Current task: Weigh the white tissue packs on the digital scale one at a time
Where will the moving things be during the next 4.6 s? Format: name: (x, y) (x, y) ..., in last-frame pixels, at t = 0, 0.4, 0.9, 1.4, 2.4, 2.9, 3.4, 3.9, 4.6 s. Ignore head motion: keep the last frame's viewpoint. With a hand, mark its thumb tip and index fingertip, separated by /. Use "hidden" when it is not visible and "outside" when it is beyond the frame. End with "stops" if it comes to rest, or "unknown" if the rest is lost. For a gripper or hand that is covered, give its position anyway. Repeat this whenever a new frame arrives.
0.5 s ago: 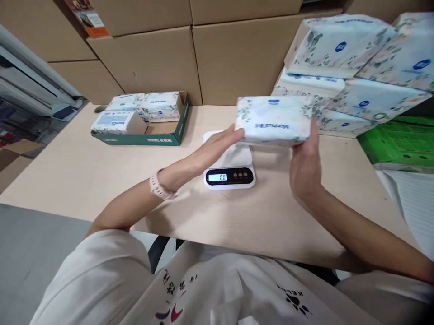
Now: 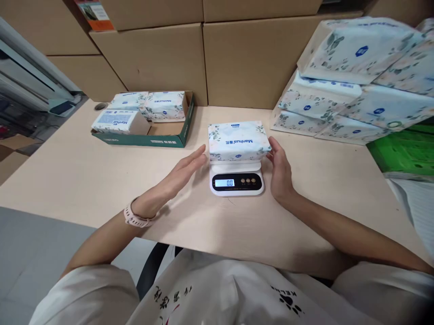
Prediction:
white floral tissue pack: (238, 141) (240, 141) (240, 141) (240, 141) (240, 141) (240, 141) (240, 141) (239, 138) (156, 123)
left hand: (211, 153)/(212, 146) (198, 162)/(198, 150) (195, 179)/(199, 152) (193, 176)/(196, 152) (192, 173)/(194, 152) (193, 170)/(194, 151) (192, 169)/(193, 152) (217, 154)/(222, 144) (155, 126)/(143, 122)
right hand: (279, 146)/(266, 135) (291, 143)/(273, 142) (288, 144)/(272, 143) (287, 147)/(271, 151) (286, 148)/(270, 152) (287, 148)/(271, 151) (288, 148)/(272, 152) (267, 143)/(260, 137) (162, 127)/(169, 116)

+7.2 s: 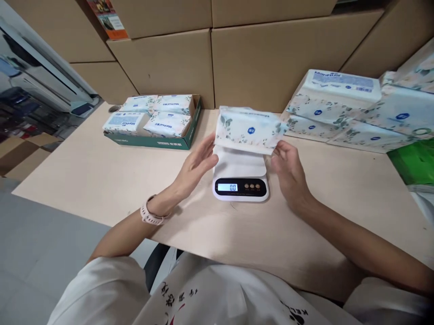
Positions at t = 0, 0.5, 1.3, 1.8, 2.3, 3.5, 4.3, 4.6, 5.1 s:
white floral tissue pack: (250, 130) (243, 144) (243, 144) (243, 144) (243, 144) (166, 92) stops
white floral tissue pack: (332, 97) (332, 97) (332, 97) (332, 97) (332, 97) (332, 97) (329, 98) (301, 102) (243, 145)
left hand: (220, 155)/(221, 134) (203, 159)/(204, 154) (194, 156)/(199, 159) (194, 156)/(199, 159) (210, 159)/(209, 148) (154, 82)/(151, 83) unknown
right hand: (269, 156)/(271, 141) (281, 160)/(274, 153) (290, 156)/(284, 166) (291, 157)/(282, 169) (280, 153)/(276, 154) unknown

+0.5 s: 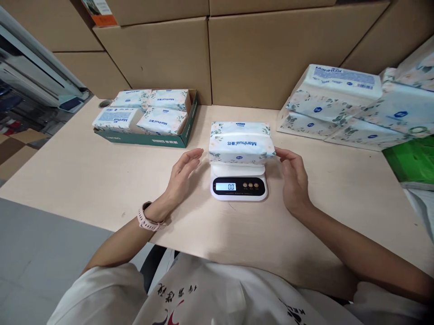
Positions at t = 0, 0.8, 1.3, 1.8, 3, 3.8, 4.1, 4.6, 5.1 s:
white floral tissue pack: (241, 143) (242, 143) (242, 143) (242, 143) (160, 86) stops
white floral tissue pack: (332, 95) (332, 95) (332, 95) (332, 95) (332, 95) (328, 95) (301, 99) (242, 143) (244, 141)
left hand: (200, 158)/(201, 152) (191, 155)/(196, 158) (191, 155)/(197, 158) (208, 158)/(206, 147) (147, 76)/(144, 77) unknown
right hand: (280, 159)/(273, 152) (289, 155)/(282, 165) (290, 156)/(280, 167) (279, 152)/(275, 152) unknown

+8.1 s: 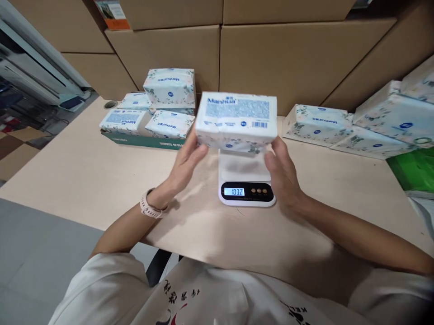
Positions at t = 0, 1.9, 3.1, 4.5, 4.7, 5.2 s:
white floral tissue pack: (237, 120) (169, 107) stops
white floral tissue pack: (317, 125) (319, 124) (306, 120) (251, 148) stops
left hand: (207, 145)/(214, 118) (298, 113)/(301, 105) (301, 96)/(310, 108) (205, 154)/(214, 148) stops
right hand: (261, 153)/(255, 131) (321, 144)/(335, 132) (328, 136)/(327, 118) (294, 162)/(280, 152) stops

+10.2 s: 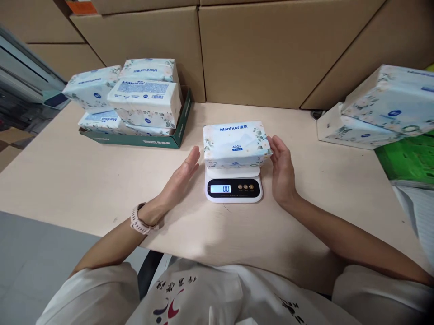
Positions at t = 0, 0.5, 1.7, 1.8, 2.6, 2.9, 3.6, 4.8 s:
white floral tissue pack: (237, 144) (237, 144) (237, 144) (237, 144) (237, 144) (238, 143) (178, 87) (75, 105)
left hand: (187, 159)/(201, 143) (182, 154)/(202, 148) (178, 153)/(201, 150) (178, 153)/(201, 150) (182, 159)/(201, 153) (188, 159)/(204, 153) (132, 125)/(134, 94) unknown
right hand: (281, 152)/(268, 134) (283, 148)/(268, 135) (282, 147)/(266, 137) (281, 147)/(266, 137) (292, 153)/(270, 147) (291, 153)/(270, 145) (221, 136)/(216, 107) (255, 138)/(273, 139)

